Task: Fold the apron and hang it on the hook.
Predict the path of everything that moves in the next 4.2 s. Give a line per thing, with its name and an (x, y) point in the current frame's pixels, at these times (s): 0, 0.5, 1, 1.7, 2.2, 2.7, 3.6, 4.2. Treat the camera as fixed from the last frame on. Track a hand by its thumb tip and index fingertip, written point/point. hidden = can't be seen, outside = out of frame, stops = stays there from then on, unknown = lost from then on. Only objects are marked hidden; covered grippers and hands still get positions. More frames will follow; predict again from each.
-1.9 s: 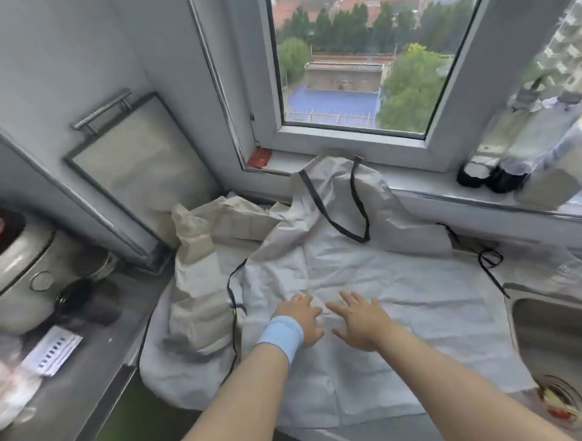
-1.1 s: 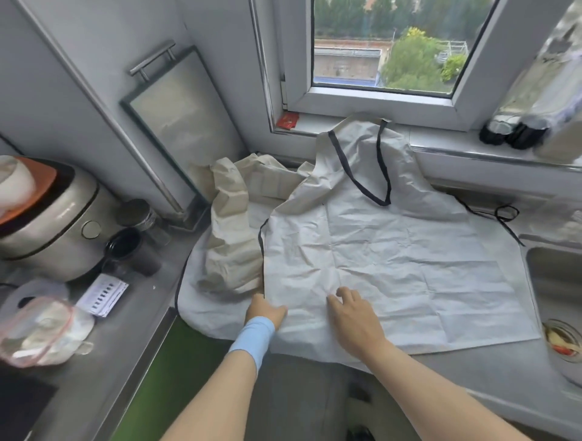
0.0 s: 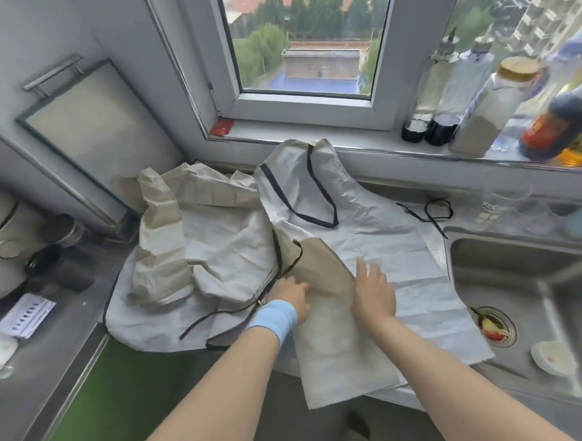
beige apron with black straps: (350, 273) (346, 263) (334, 255) (338, 251) (331, 244) (307, 225) (327, 252) (326, 244)
left hand: (306, 304)/(309, 286) (294, 265)/(296, 256) (316, 262)/(312, 262) (289, 200)/(304, 194) (267, 204)/(271, 197) (261, 171)/(267, 173) (313, 244)/(326, 241) (316, 236)/(316, 242)
right hand: (367, 298)/(360, 267) (348, 262)/(341, 255) (319, 240)/(314, 243) (364, 226)/(356, 225) (294, 211)/(288, 212) (285, 181)/(287, 188) (337, 242)/(338, 240) (326, 259)/(324, 261)

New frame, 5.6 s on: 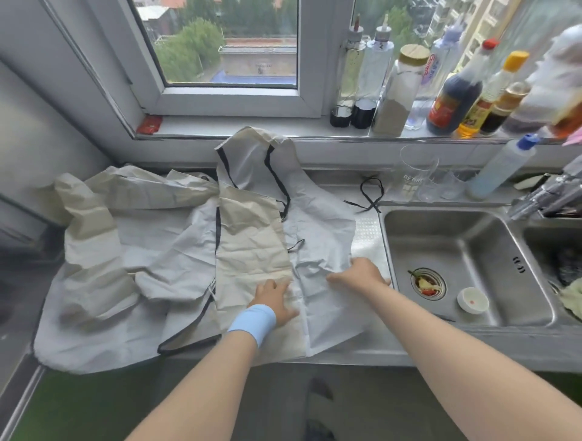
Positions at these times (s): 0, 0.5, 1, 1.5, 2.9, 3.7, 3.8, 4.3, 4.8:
beige apron with black straps: (282, 250) (255, 257) (253, 252) (263, 247) (250, 230) (252, 226) (249, 225) (242, 217) (253, 240)
left hand: (297, 309)/(288, 280) (260, 279)/(256, 281) (219, 272)/(221, 267) (266, 225)/(271, 225) (220, 202)/(231, 205) (222, 198)/(214, 198) (219, 201)/(212, 200) (206, 180)/(206, 177) (237, 206)/(240, 200)
right hand: (326, 275)/(342, 273) (260, 279)/(249, 268) (273, 265)/(263, 259) (284, 237)/(285, 240) (255, 190)/(247, 190) (225, 179)/(226, 185) (226, 170)/(224, 178) (248, 163)/(241, 164) (274, 218)/(268, 214)

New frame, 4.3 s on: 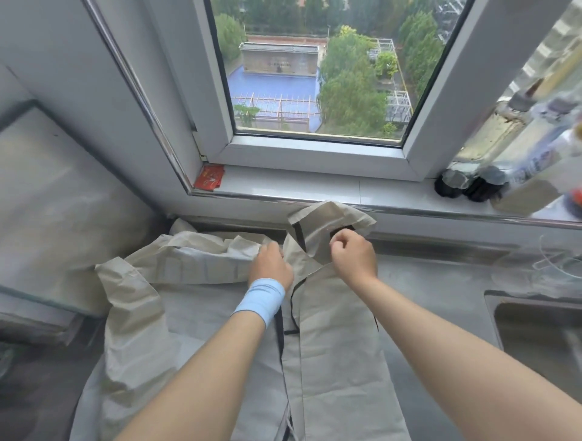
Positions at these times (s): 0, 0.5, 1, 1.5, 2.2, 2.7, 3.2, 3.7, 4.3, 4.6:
beige apron with black straps: (332, 323) (335, 342) (346, 341) (345, 328) (345, 337) (358, 343) (347, 360) (357, 390) (365, 422) outside
left hand: (283, 263)/(282, 257) (314, 292)/(315, 280) (361, 252)/(364, 236) (335, 208)/(341, 207) (345, 233)/(352, 239) (339, 298)/(357, 296) (312, 348)/(326, 331) outside outside outside
right hand: (340, 246)/(330, 247) (362, 313)/(349, 301) (364, 259)/(364, 240) (374, 280)/(357, 267) (372, 283)/(374, 298) (381, 268)/(388, 257) (347, 330)/(342, 296) outside outside outside

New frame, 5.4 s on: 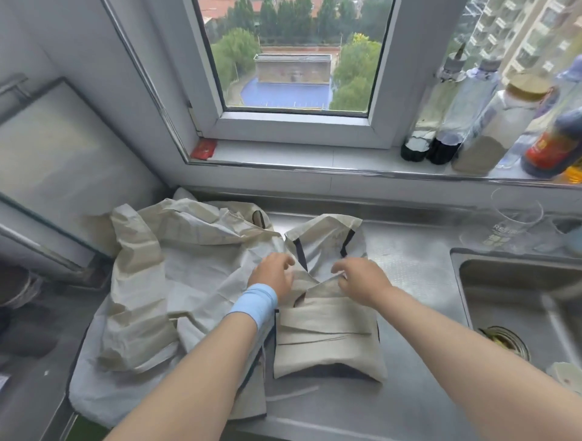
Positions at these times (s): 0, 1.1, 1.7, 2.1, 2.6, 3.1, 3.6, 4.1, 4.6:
beige apron with black straps: (326, 305) (316, 284) (314, 288) (305, 285) (307, 292) (302, 274) (302, 278) (302, 289) (304, 284)
left hand: (291, 272)/(293, 265) (282, 229)/(280, 229) (272, 279)/(272, 274) (262, 278)/(261, 278) (288, 255)/(304, 244) (262, 183)/(266, 184) (267, 209)/(276, 198) (283, 326)/(281, 315) (273, 277)/(279, 261)
right hand: (341, 274)/(331, 270) (298, 215)/(300, 204) (272, 239)/(271, 243) (271, 226)/(261, 225) (327, 243)/(313, 240) (305, 191)/(299, 190) (315, 198)/(299, 194) (329, 302)/(327, 304) (337, 280)/(335, 257)

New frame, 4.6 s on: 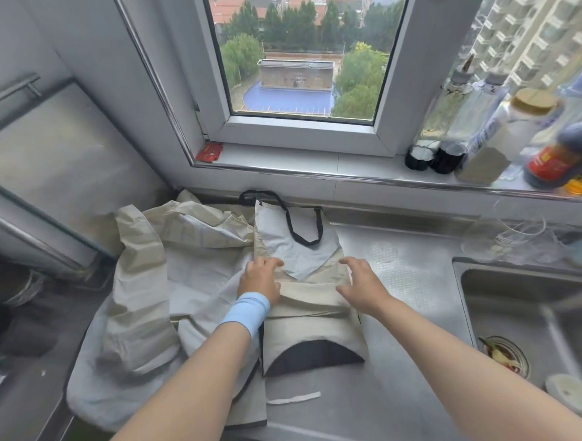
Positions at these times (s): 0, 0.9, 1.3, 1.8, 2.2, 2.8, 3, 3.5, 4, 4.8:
beige apron with black straps: (307, 291) (307, 286) (303, 284) (301, 290) (321, 325) (329, 342) (329, 330) (329, 316) (326, 335) (326, 348)
left hand: (277, 283)/(283, 266) (274, 268)/(285, 253) (297, 313)/(296, 288) (298, 384)/(298, 332) (296, 389)/(299, 383) (312, 315)/(323, 292) (301, 293)/(305, 290) (304, 258)/(302, 239) (299, 297)/(303, 287) outside/(305, 402)
right hand: (341, 288)/(339, 264) (335, 258)/(329, 251) (325, 344)/(325, 321) (347, 366)/(340, 334) (345, 380)/(357, 386) (358, 306)/(336, 283) (363, 277)/(337, 251) (360, 235)/(358, 218) (346, 315)/(339, 305) (340, 426)/(341, 414)

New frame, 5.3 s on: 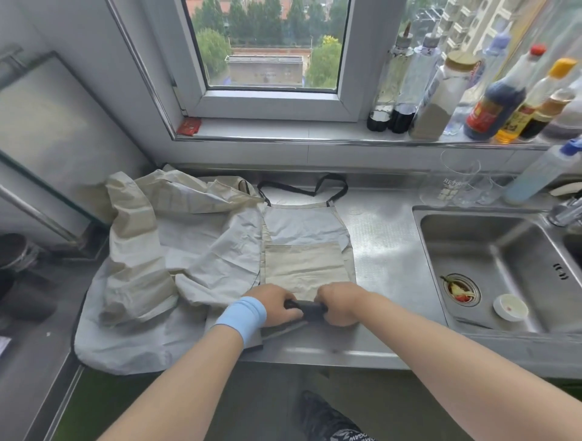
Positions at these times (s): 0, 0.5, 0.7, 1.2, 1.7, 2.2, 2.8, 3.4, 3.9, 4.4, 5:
beige apron with black straps: (306, 259) (306, 236) (308, 226) (303, 227) (298, 225) (307, 246) (307, 245) (306, 238) (305, 236) (316, 233) (305, 232)
left hand: (299, 315)/(294, 309) (279, 227)/(274, 226) (278, 209)/(274, 192) (301, 226)/(289, 203) (282, 216)/(274, 210) (284, 217)/(281, 213) (301, 245)/(295, 233) (295, 271)/(289, 252) (280, 244)/(276, 248) (290, 226)/(295, 213) (296, 236)/(295, 225)
right hand: (328, 313)/(323, 313) (333, 223)/(333, 226) (330, 207)/(329, 206) (310, 219)/(309, 201) (305, 209)/(297, 191) (312, 217)/(318, 215) (308, 238)/(304, 225) (316, 273)/(317, 258) (327, 246)/(334, 247) (323, 221)/(335, 220) (312, 231)/(308, 212)

